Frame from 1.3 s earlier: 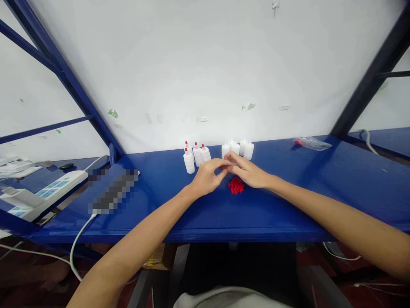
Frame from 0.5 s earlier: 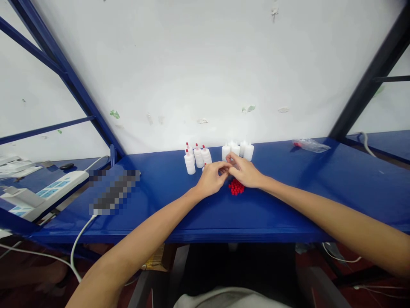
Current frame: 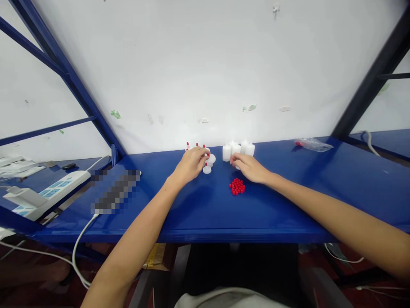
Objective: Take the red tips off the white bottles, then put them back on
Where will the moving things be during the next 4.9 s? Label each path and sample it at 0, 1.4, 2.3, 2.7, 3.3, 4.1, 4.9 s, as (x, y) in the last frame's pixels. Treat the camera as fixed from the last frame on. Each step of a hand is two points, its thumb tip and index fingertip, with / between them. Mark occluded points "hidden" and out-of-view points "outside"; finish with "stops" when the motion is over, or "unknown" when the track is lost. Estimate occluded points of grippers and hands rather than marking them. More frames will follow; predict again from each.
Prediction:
small red tip: (208, 157) hidden (198, 159) stops
left hand: (208, 156)/(211, 156) (221, 161)/(220, 159) (231, 174)/(238, 170) (228, 173)/(230, 171) (202, 151)/(197, 153) (229, 185)/(226, 183) (228, 171)/(229, 169)
right hand: (235, 162)/(231, 166) (233, 161)/(235, 172) (230, 172)/(227, 172) (228, 171)/(222, 169) (233, 162)/(227, 163) (232, 157)/(237, 167) (232, 166)/(232, 172)

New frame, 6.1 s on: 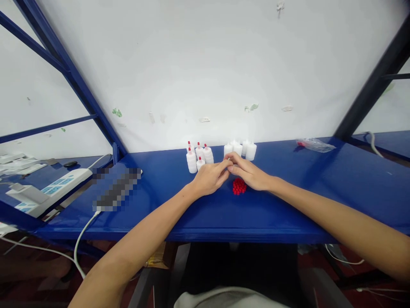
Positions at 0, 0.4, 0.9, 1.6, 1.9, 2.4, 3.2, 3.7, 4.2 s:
white squeeze bottle: (235, 169) (195, 156) (196, 157) hidden hidden hidden hidden hidden hidden
white squeeze bottle: (250, 151) (250, 151) (250, 151) (251, 150) (250, 149) (250, 150) (245, 161) stops
left hand: (228, 172)/(232, 169) (200, 151)/(198, 150) (201, 153)/(199, 151) (232, 180)/(233, 178) (231, 181)/(239, 176) (231, 182)/(246, 178) (233, 183)/(242, 180) (233, 182)/(240, 180) (232, 182)/(236, 182)
right hand: (229, 167)/(225, 165) (233, 163)/(229, 165) (232, 159)/(231, 164) (258, 135)/(253, 134) (255, 137)/(251, 135) (253, 139)/(252, 137) (235, 158)/(237, 163) (235, 160)/(233, 161) (234, 163)/(233, 165)

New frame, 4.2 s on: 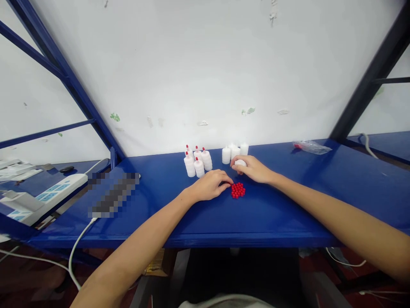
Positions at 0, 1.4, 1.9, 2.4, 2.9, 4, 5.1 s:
white squeeze bottle: (240, 165) (238, 171) (235, 169) (190, 158) (192, 179) (169, 196) (190, 159)
small red tip: (231, 184) (227, 171) (227, 167) (191, 149) (198, 177) (178, 201) (186, 154)
left hand: (231, 186)/(235, 186) (228, 175)/(233, 172) (226, 169)/(230, 169) (190, 150)/(194, 150) (192, 152)/(195, 152) (168, 188)/(173, 188) (200, 146)/(198, 147)
right hand: (232, 166)/(232, 168) (226, 172)/(235, 176) (227, 170)/(234, 175) (229, 165)/(239, 173) (229, 166)/(239, 174) (228, 169)/(233, 175) (228, 170)/(232, 176)

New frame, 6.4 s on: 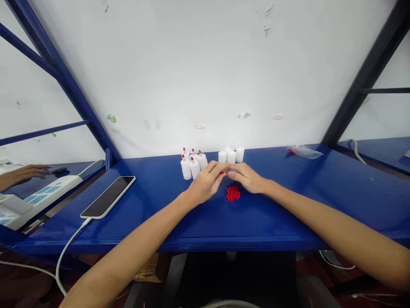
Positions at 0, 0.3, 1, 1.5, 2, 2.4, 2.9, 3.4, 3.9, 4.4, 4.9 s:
white squeeze bottle: (231, 173) (232, 176) (233, 176) (233, 176) (213, 177) hidden hidden hidden hidden hidden hidden
small red tip: (224, 174) (225, 177) hidden hidden hidden hidden (205, 174) (205, 174) (205, 174) hidden hidden
left hand: (223, 175)/(232, 166) (226, 180)/(231, 175) (225, 179)/(232, 177) (226, 181)/(231, 177) (214, 174)/(211, 173) (218, 180)/(220, 175) (227, 192)/(232, 186) (228, 192)/(233, 185) (229, 191)/(232, 188) (228, 181)/(230, 181) (226, 177)/(229, 176)
right hand: (227, 175)/(224, 178) (226, 176)/(229, 181) (227, 175)/(227, 179) (227, 179)/(227, 182) (229, 169)/(234, 179) (227, 170)/(228, 172) (227, 167)/(228, 172) (227, 170)/(229, 174) (226, 172)/(227, 175) (227, 169)/(233, 180) (225, 174)/(224, 182)

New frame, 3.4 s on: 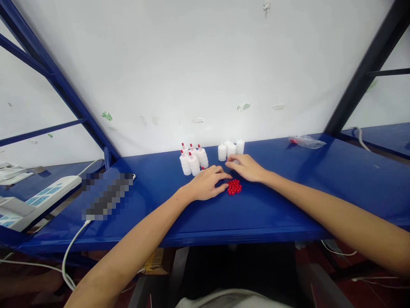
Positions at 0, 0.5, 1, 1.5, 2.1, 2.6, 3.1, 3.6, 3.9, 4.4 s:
left hand: (228, 186)/(233, 179) (229, 185)/(232, 182) (227, 175)/(230, 175) (225, 171)/(229, 170) (223, 170)/(227, 169) (195, 155)/(199, 154) (199, 161)/(201, 160) (201, 161)/(203, 161) (198, 162)/(202, 162) (198, 160)/(206, 159)
right hand: (227, 163)/(229, 168) (226, 165)/(227, 169) (226, 163)/(233, 174) (225, 168)/(224, 176) (223, 168)/(220, 168) (224, 165)/(220, 162) (224, 166)/(220, 164) (223, 166)/(220, 167) stops

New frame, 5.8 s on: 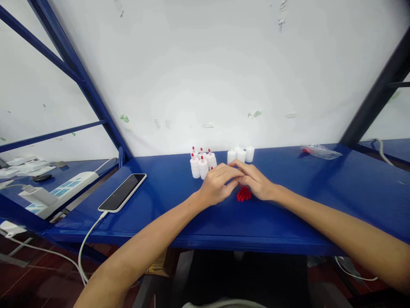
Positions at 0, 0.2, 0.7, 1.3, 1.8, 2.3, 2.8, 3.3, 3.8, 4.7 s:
white squeeze bottle: hidden hidden hidden hidden hidden (247, 166) (243, 168) (240, 174) (239, 173) (236, 169)
left hand: (240, 178)/(246, 177) (241, 180)/(245, 177) (215, 160)/(213, 158) (213, 163)/(215, 159) (248, 205)/(230, 197) (246, 202)/(235, 198) (238, 196)/(231, 196) (235, 181)/(233, 180) (235, 181)/(233, 180) (231, 170)/(231, 171)
right hand: (237, 177)/(231, 175) (239, 178)/(232, 175) (236, 167)/(235, 171) (239, 169)/(237, 172) (244, 167)/(250, 176) (245, 168)/(241, 168) (239, 170)/(234, 173) (237, 177)/(228, 172) (236, 177)/(228, 175) (235, 168)/(228, 163)

